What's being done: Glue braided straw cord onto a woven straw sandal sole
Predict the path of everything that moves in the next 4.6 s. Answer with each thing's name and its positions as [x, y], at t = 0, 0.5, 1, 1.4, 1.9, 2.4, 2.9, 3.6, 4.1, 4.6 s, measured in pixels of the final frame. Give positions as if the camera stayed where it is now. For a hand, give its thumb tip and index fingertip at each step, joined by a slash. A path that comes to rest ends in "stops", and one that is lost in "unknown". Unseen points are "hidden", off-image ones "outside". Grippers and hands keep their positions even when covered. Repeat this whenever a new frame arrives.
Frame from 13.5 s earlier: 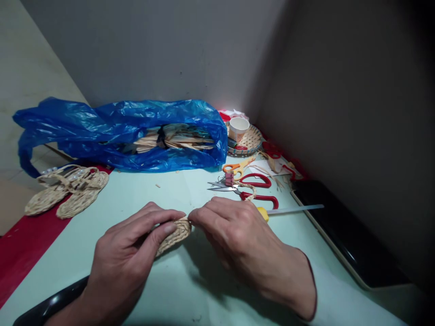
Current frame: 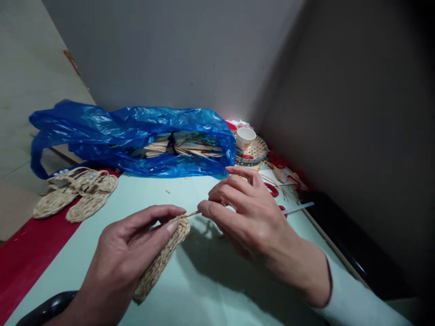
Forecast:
woven straw sandal sole: [163, 256] [160, 253] [159, 251] [157, 249] [160, 250] [163, 251] [166, 256] [167, 259] [171, 250] [184, 246]
braided straw cord: [194, 214] [189, 217] [188, 221] [182, 220] [182, 226] [180, 232] [179, 233] [235, 219] [235, 216] hidden
left hand: [180, 218]/[180, 213] [179, 213]/[176, 209] [179, 209]/[173, 205] [177, 206]/[171, 203] [177, 208]/[169, 204] [175, 209]/[165, 205] [180, 216]/[168, 205] [182, 215]/[170, 204] [180, 212]/[171, 201] [184, 213]/[185, 202]
right hand: [213, 205]/[200, 213] [208, 223]/[195, 224] [201, 232]/[191, 233] [191, 236]/[182, 239] [185, 242]/[181, 247] [183, 242]/[177, 253] [182, 244]/[179, 255] [181, 250]/[177, 257] [180, 248]/[178, 247] [192, 236]/[189, 245]

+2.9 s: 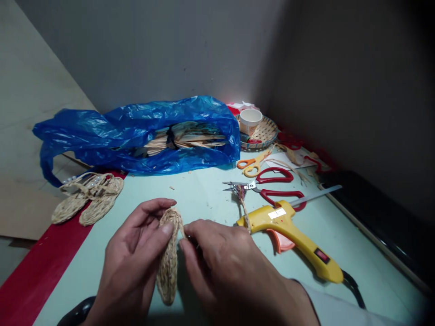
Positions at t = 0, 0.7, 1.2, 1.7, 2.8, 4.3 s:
woven straw sandal sole: [169, 255] [172, 259] [174, 249] [186, 245] [197, 282] [195, 251]
braided straw cord: [183, 231] [243, 211] [243, 209] hidden [202, 234] [212, 199]
left hand: [180, 214]/[170, 202] [183, 212]/[172, 201] [179, 209]/[171, 198] [183, 210]/[184, 198] [189, 219]/[189, 229] [183, 206]/[184, 208]
right hand: [186, 242]/[185, 253] [186, 248]/[184, 255] [185, 246]/[184, 245] [194, 234]/[192, 243] [236, 211]/[209, 230] [215, 167]/[209, 173]

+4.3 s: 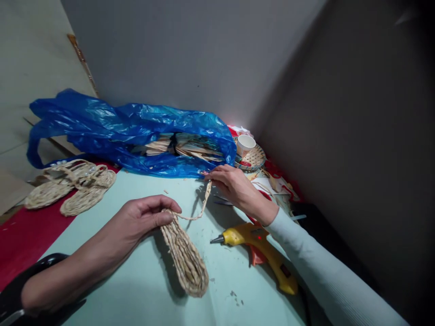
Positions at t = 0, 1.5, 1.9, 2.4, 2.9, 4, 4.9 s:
woven straw sandal sole: [184, 255] [217, 212] [220, 209] [219, 209] [216, 214] [218, 192] [202, 183]
braided straw cord: [202, 208] hidden hidden hidden hidden [237, 200] [220, 183]
left hand: [180, 212]/[178, 214] [181, 203]/[173, 215] [205, 198]/[182, 219] [207, 194]/[211, 194] [206, 207]/[203, 226] [211, 208]/[210, 211] [208, 200]/[197, 204]
right hand: [210, 180]/[203, 184] [216, 188]/[214, 191] [223, 184]/[220, 184] [221, 184]/[219, 185] [210, 195]/[215, 187] [237, 187]/[223, 188] [278, 164]/[279, 188]

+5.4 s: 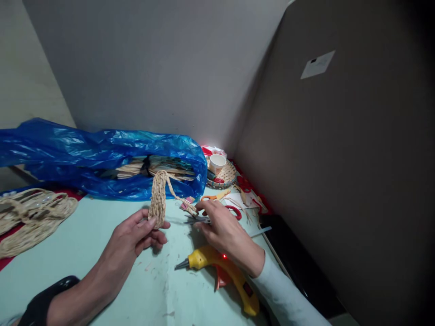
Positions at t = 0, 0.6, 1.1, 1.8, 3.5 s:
woven straw sandal sole: [158, 199] [130, 211] [108, 245] [119, 271] [129, 268]
braided straw cord: [176, 196] [164, 198] [146, 222] [144, 240] [154, 224]
left hand: [166, 216]/[161, 220] [157, 217]/[159, 209] [119, 231]/[127, 222] [112, 243]/[116, 231] [114, 252]/[111, 243]
right hand: [198, 221]/[195, 213] [190, 199]/[168, 195] [179, 218]/[153, 219] [172, 230]/[159, 239] [206, 219]/[205, 225]

